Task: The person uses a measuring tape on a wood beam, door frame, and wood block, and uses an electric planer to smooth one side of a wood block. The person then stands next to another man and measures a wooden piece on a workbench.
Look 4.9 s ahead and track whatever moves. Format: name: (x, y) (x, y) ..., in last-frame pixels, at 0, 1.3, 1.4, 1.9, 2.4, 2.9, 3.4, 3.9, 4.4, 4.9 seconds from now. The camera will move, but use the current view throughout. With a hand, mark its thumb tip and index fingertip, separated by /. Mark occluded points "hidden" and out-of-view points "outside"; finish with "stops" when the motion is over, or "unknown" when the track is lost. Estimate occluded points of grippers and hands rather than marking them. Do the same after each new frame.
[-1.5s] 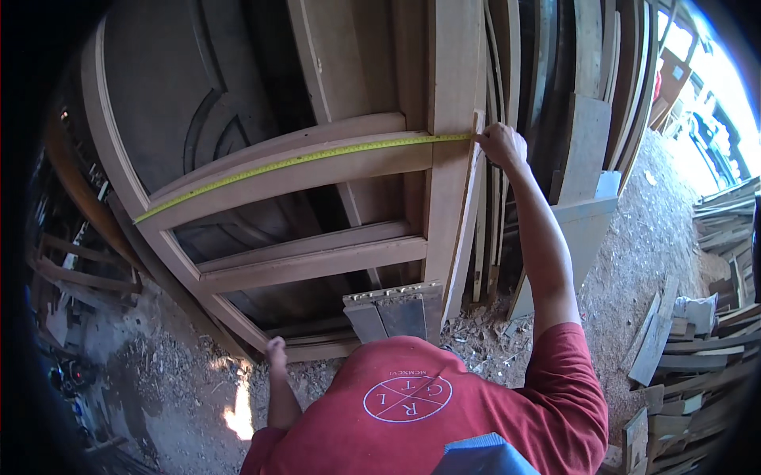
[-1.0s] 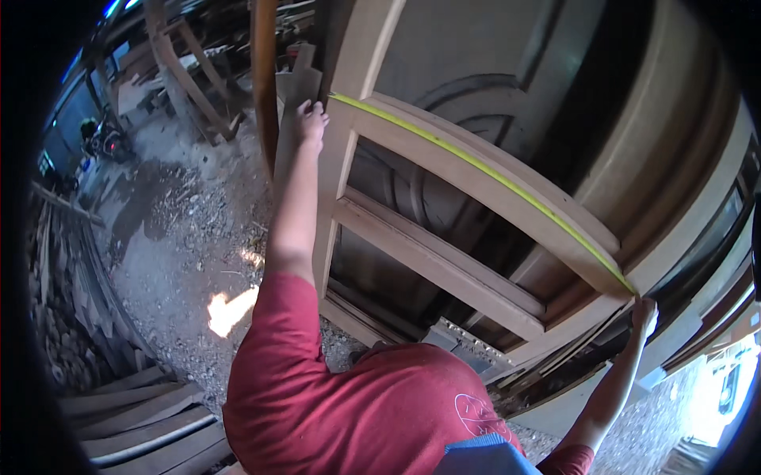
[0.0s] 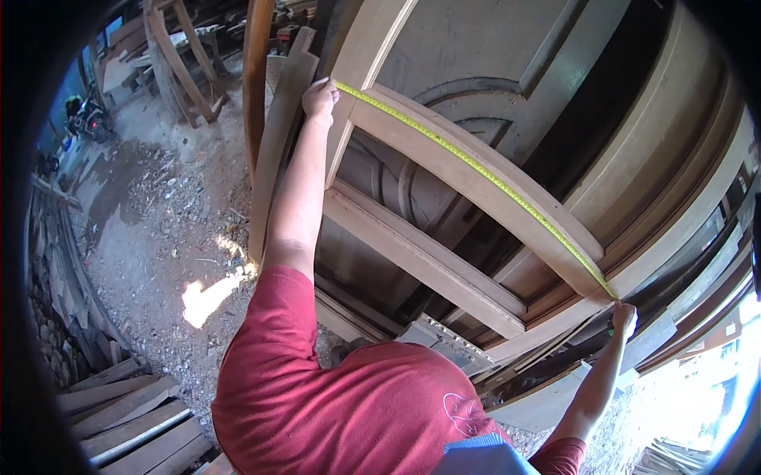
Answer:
green tape measure with yellow blade: (616, 324) (619, 334) (618, 335) (613, 339) (617, 350) (601, 330) (588, 322) stops
left hand: (334, 80)/(331, 77) (345, 82)/(340, 80) (345, 82)/(341, 80) (340, 95)/(337, 92) (349, 98)/(347, 96) (318, 91)/(319, 87) stops
right hand: (617, 301)/(616, 311) (623, 309)/(619, 319) (622, 309)/(618, 320) (617, 315)/(613, 326) (618, 328)/(614, 340) (605, 310)/(605, 321) (599, 298)/(597, 310) stops

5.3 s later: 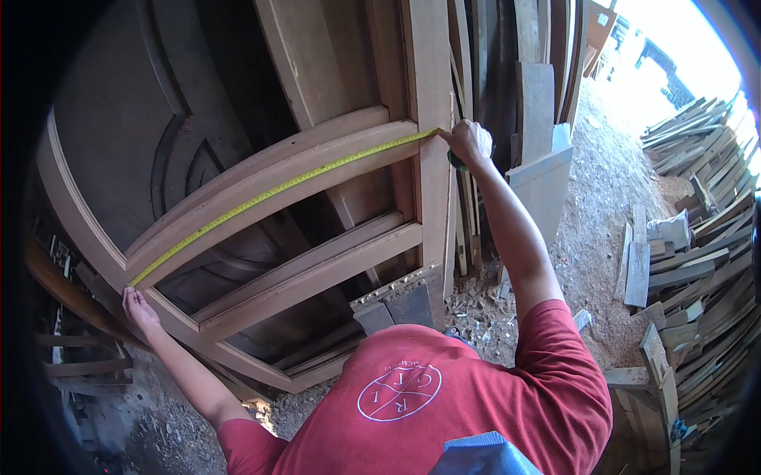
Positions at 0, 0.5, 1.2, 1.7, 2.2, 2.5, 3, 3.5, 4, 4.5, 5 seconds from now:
green tape measure with yellow blade: (459, 157) (453, 176) (517, 379) (574, 357) (617, 384) (640, 384) (647, 379) (644, 374) (660, 368) (665, 340) (598, 267)
left hand: (127, 290)/(125, 287) (124, 296)/(118, 287) (492, 329)/(494, 325) (580, 327)/(580, 325) (638, 269)/(638, 267) (628, 286)/(625, 287) (607, 286)/(602, 284) (624, 292)/(619, 290) (656, 319)/(650, 318) (667, 343)/(662, 339) (603, 277)/(595, 254)
right hand: (439, 133)/(457, 140) (424, 165)/(455, 163) (511, 363)/(505, 362) (578, 345)/(573, 345) (622, 372)/(616, 371) (646, 381)/(645, 378) (651, 383)/(651, 381) (648, 381)/(646, 377) (663, 374)/(662, 371) (670, 344)/(665, 345) (648, 397)/(639, 403)

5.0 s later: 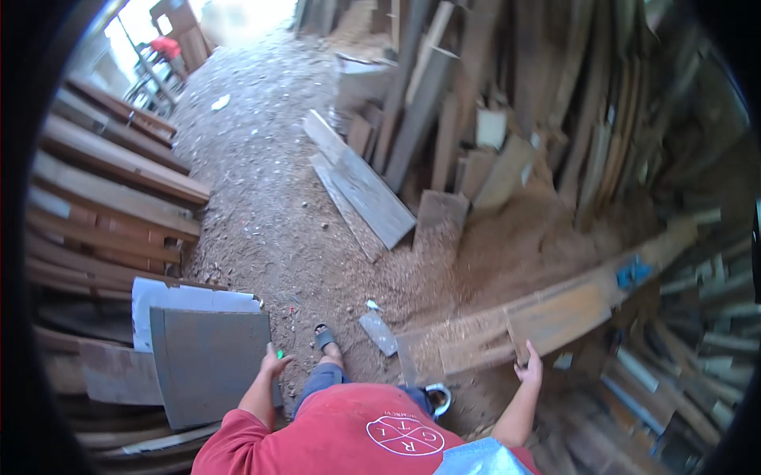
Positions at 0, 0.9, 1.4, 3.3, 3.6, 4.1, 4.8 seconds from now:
green tape measure with yellow blade: (279, 355) (213, 278) hidden hidden (304, 32) (309, 33) (335, 30)
short brown wooden board: (559, 318) (316, 260) (272, 183) hidden hidden (370, 30) outside
left hand: (293, 358)/(266, 343) (215, 272)/(217, 273) (200, 264)/(202, 273) (293, 33)/(292, 35) (312, 29)/(311, 31) (319, 33)/(316, 35) (344, 30)/(342, 33)
right hand: (527, 342)/(525, 346) (332, 265)/(337, 266) (280, 197)/(289, 197) (320, 68)/(324, 72) (326, 59)/(329, 64) (365, 35)/(371, 38) outside

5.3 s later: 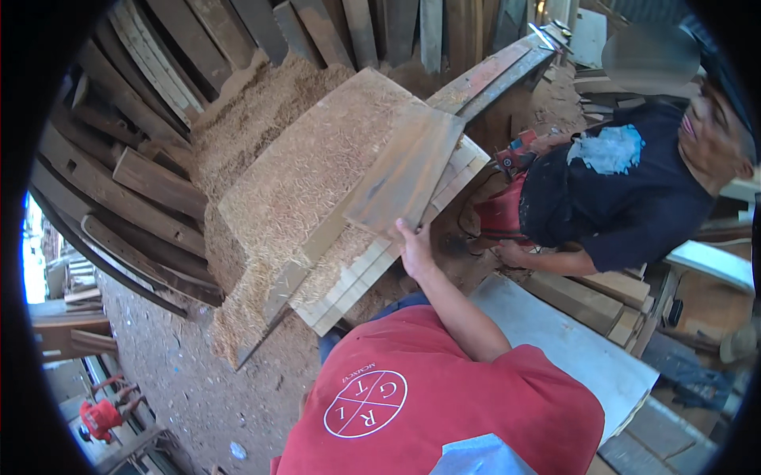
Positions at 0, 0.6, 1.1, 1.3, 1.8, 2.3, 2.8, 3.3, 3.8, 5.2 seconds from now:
green tape measure with yellow blade: hidden hidden hidden hidden (485, 154) (530, 98) (481, 108) (478, 110) (490, 115) (584, 104)
left hand: (318, 376)/(323, 379) (334, 372)/(340, 377) (336, 379)/(344, 384) (329, 373)/(337, 379) (346, 246)/(354, 244) (361, 235)/(361, 234) (332, 233)/(333, 237) (333, 232)/(334, 238) (333, 231)/(332, 236) (337, 230)/(332, 226)
right hand: (399, 221)/(408, 217) (364, 238)/(370, 238) (401, 177)/(412, 148) (407, 183)/(413, 157) (360, 254)/(353, 241) (410, 195)/(408, 184) (456, 129)/(463, 118) (455, 127)/(460, 116) (463, 139)/(470, 125) (404, 203)/(403, 186)

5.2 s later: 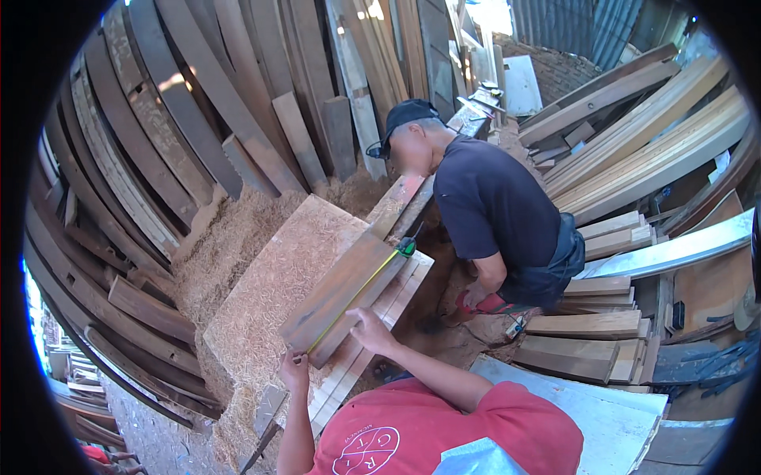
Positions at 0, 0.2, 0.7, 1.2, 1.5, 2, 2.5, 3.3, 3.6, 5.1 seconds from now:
left hand: (305, 356)/(300, 354) (305, 357)/(301, 353) (306, 355)/(299, 350) (274, 346)/(270, 349) (258, 350)/(262, 357) (250, 359)/(258, 362) (251, 364)/(257, 364) (257, 364)/(262, 366) (262, 362)/(267, 364) (293, 389)/(265, 386)
right hand: (354, 328)/(350, 312) (336, 340)/(330, 328) (313, 407)/(300, 403) (311, 454)/(288, 450) (308, 447)/(286, 439) (309, 452)/(292, 448) (310, 450)/(292, 448) (313, 443)/(291, 441) (314, 442)/(291, 440) (380, 336)/(388, 338)

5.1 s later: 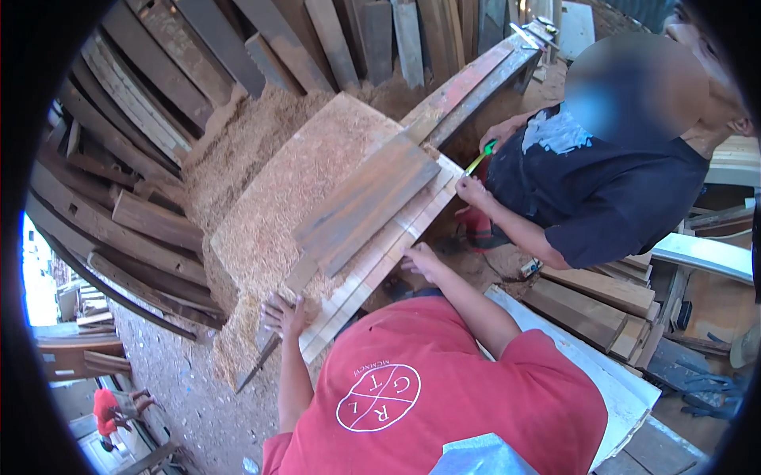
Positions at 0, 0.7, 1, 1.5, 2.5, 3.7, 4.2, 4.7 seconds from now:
left hand: (300, 298)/(271, 293) (303, 339)/(293, 340) (304, 339)/(304, 342) (302, 339)/(305, 341) (304, 338)/(301, 337) (280, 329)/(266, 320) (350, 275)/(318, 241) (354, 279)/(317, 244)
right hand: (401, 248)/(407, 251) (404, 241)/(405, 243) (409, 235)/(408, 240) (412, 234)/(410, 236) (414, 234)/(414, 240) (397, 255)/(403, 263) (327, 260)/(316, 262) (330, 265)/(324, 259)

